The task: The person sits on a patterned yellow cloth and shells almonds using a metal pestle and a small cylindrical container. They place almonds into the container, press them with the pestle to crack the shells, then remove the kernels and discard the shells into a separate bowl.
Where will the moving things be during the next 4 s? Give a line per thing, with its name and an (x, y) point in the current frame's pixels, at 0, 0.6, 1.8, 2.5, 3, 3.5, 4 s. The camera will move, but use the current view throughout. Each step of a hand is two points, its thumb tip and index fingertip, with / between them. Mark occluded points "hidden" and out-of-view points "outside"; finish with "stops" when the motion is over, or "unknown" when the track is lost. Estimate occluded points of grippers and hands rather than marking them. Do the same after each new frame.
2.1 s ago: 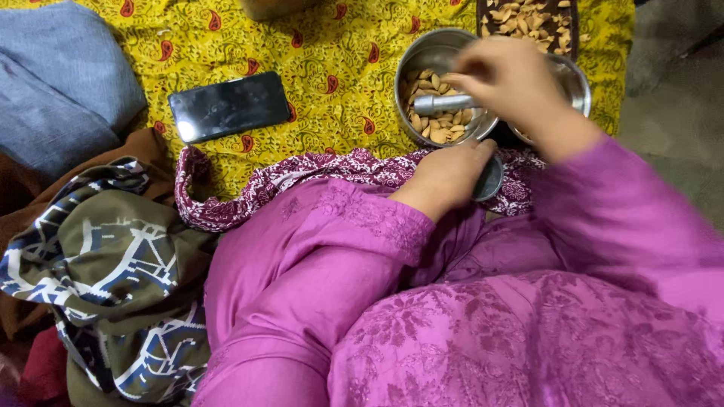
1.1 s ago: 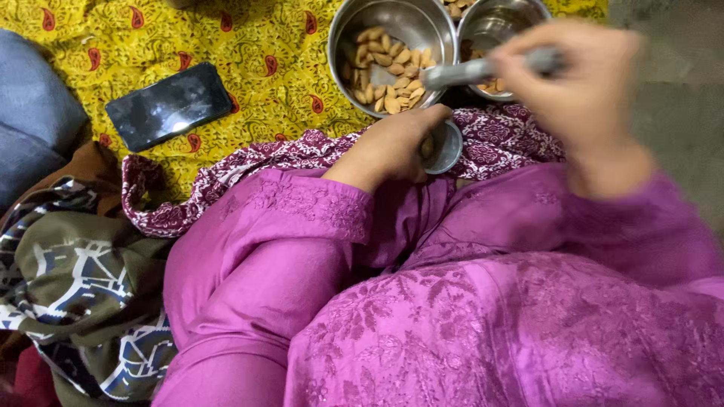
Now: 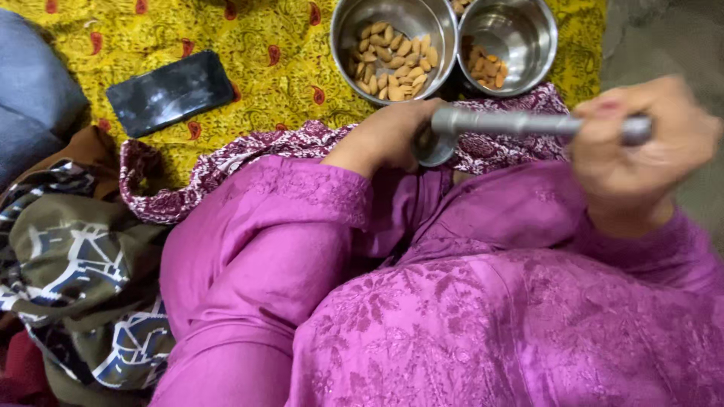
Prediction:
metal pestle: (539, 124) (488, 151) (613, 145) (644, 141) (556, 172) (645, 84) (452, 55)
small cylindrical metal container: (431, 144) (428, 143) (455, 135) (476, 138) (485, 142) (470, 133) (478, 143)
almond: hidden hidden (452, 138) (461, 140) (458, 138) (455, 135) (462, 149)
left hand: (409, 172)/(450, 117) (406, 174)/(444, 111) (459, 171)/(471, 111) (490, 156)/(488, 96) (501, 159)/(496, 100) (483, 146)/(475, 93) (493, 171)/(487, 101)
right hand: (597, 113)/(596, 116) (498, 153)/(525, 163) (678, 101)/(676, 128) (717, 116)/(687, 146) (700, 136)/(663, 163) outside outside/(531, 14)

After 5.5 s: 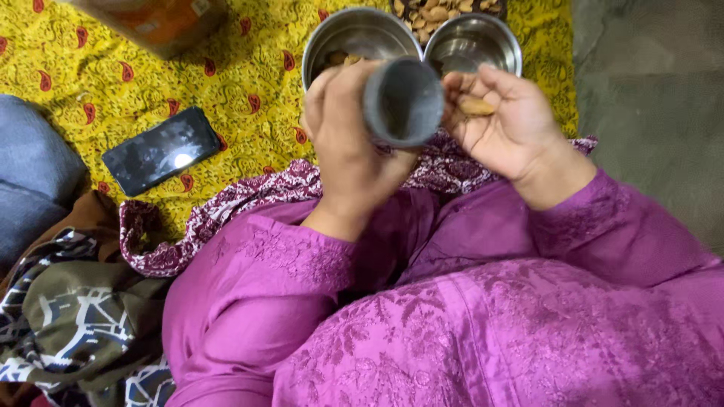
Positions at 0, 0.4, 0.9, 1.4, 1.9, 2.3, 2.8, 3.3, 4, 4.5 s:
small cylindrical metal container: (400, 103) (415, 167) (399, 170) stops
almond: (475, 106) (439, 60) (397, 75) (391, 77) (391, 76) (382, 81) (378, 80) stops
left hand: (415, 131)/(399, 75) (409, 185)/(436, 131) (371, 90)/(379, 55) (380, 89)/(381, 71) (386, 93)/(384, 66) (380, 80)/(384, 70) (376, 71)/(386, 70) (380, 76)/(386, 75) (369, 71)/(380, 67) (373, 74)/(379, 62)
right hand: (482, 62)/(447, 74) (458, 41)/(413, 31) (408, 79)/(375, 64) (398, 78)/(378, 76) (394, 85)/(376, 45) (385, 84)/(367, 53) (382, 88)/(362, 54) (382, 85)/(368, 66) (376, 85)/(364, 66) (374, 80)/(377, 81)

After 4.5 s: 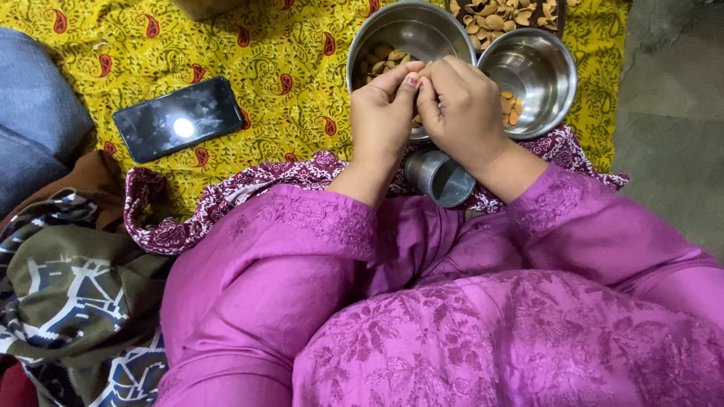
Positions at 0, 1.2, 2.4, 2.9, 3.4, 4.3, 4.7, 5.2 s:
almond: (421, 77) (419, 72) (444, 75) (446, 76) (436, 76) (445, 80) stops
left hand: (415, 75)/(422, 63) (407, 66)/(417, 52) (434, 73)/(438, 71) (426, 68)/(434, 60) (426, 68)/(433, 57) (437, 77)/(438, 62) (444, 74)/(444, 58) (446, 76)/(444, 57)

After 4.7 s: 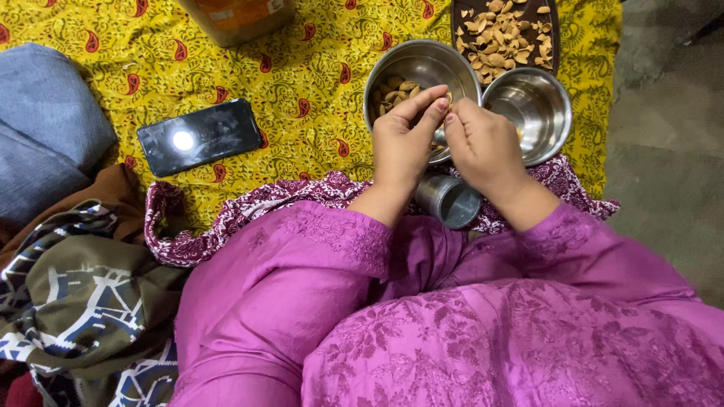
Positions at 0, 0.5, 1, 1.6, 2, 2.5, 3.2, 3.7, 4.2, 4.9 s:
almond: (449, 103) (448, 104) (440, 106) (438, 102) (437, 102) (436, 101) stops
left hand: (444, 103)/(444, 88) (446, 105)/(445, 88) (430, 103)/(431, 89) (429, 106)/(429, 90) (437, 107)/(434, 89) (443, 111)/(441, 98) (433, 115)/(436, 101) (428, 103)/(434, 98) (423, 105)/(427, 94) (427, 104)/(429, 100)
right hand: (449, 115)/(454, 123) (448, 112)/(457, 126) (450, 97)/(448, 122) (518, 36)/(523, 8) (457, 88)/(456, 103) (442, 87)/(454, 104) (437, 100)/(448, 105) (448, 89)/(448, 94) (508, 39)/(511, 13) (439, 111)/(440, 99)

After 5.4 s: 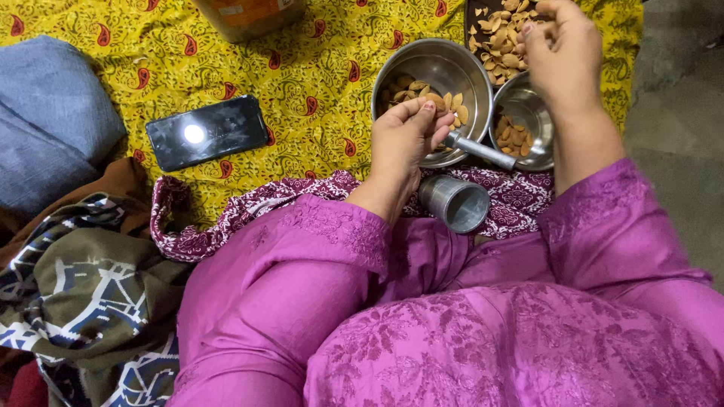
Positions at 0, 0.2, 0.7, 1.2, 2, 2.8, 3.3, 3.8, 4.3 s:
metal pestle: (467, 146) (467, 146) (467, 146) (467, 146) (467, 146) (467, 146) (467, 146) (467, 146) (433, 135)
almond: hidden hidden hidden hidden hidden (419, 119) (422, 116) (476, 198) hidden
left hand: (428, 104)/(437, 102) (431, 104)/(437, 99) (376, 86)/(404, 83) (395, 84)/(402, 55) (338, 73)/(411, 44) (380, 81)/(437, 74) (389, 83)/(435, 75) (444, 172)/(466, 156) (446, 193)/(452, 167)
right hand: (525, 25)/(527, 9) (479, 68)/(473, 46) (516, 102)/(519, 88) (455, 124)/(449, 116) (432, 132)/(434, 128) (455, 90)/(448, 71) (438, 121)/(426, 94) (478, 204)/(465, 186) (449, 149)/(452, 122)

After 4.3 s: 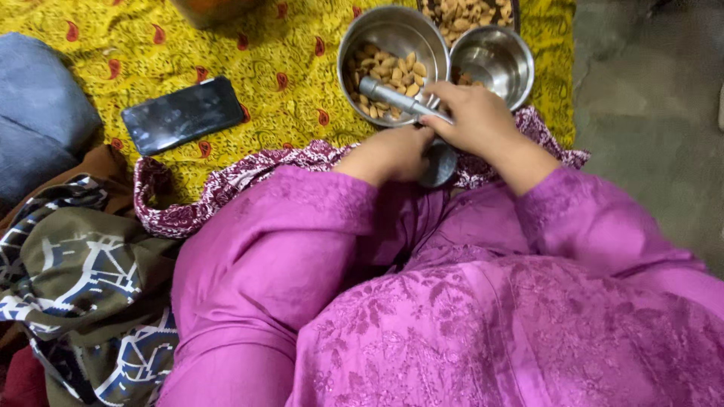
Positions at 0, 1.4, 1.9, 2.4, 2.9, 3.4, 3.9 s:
metal pestle: (407, 104) (468, 180) (444, 197) (531, 118) (432, 180) (483, 165) (479, 169)
small cylindrical metal container: (433, 162) (431, 164) (421, 164) (418, 158) (410, 154) (420, 165) (419, 170)
left hand: (427, 167)/(432, 141) (433, 154)/(419, 147) (410, 147)/(429, 138) (411, 156)/(430, 136) (399, 157)/(421, 133) (408, 162)/(434, 144) (396, 163)/(421, 149)
right hand: (426, 121)/(428, 94) (500, 176)/(510, 186) (439, 192)/(445, 189) (610, 109)/(585, 123) (424, 171)/(439, 177) (528, 149)/(540, 171) (491, 155)/(492, 157)

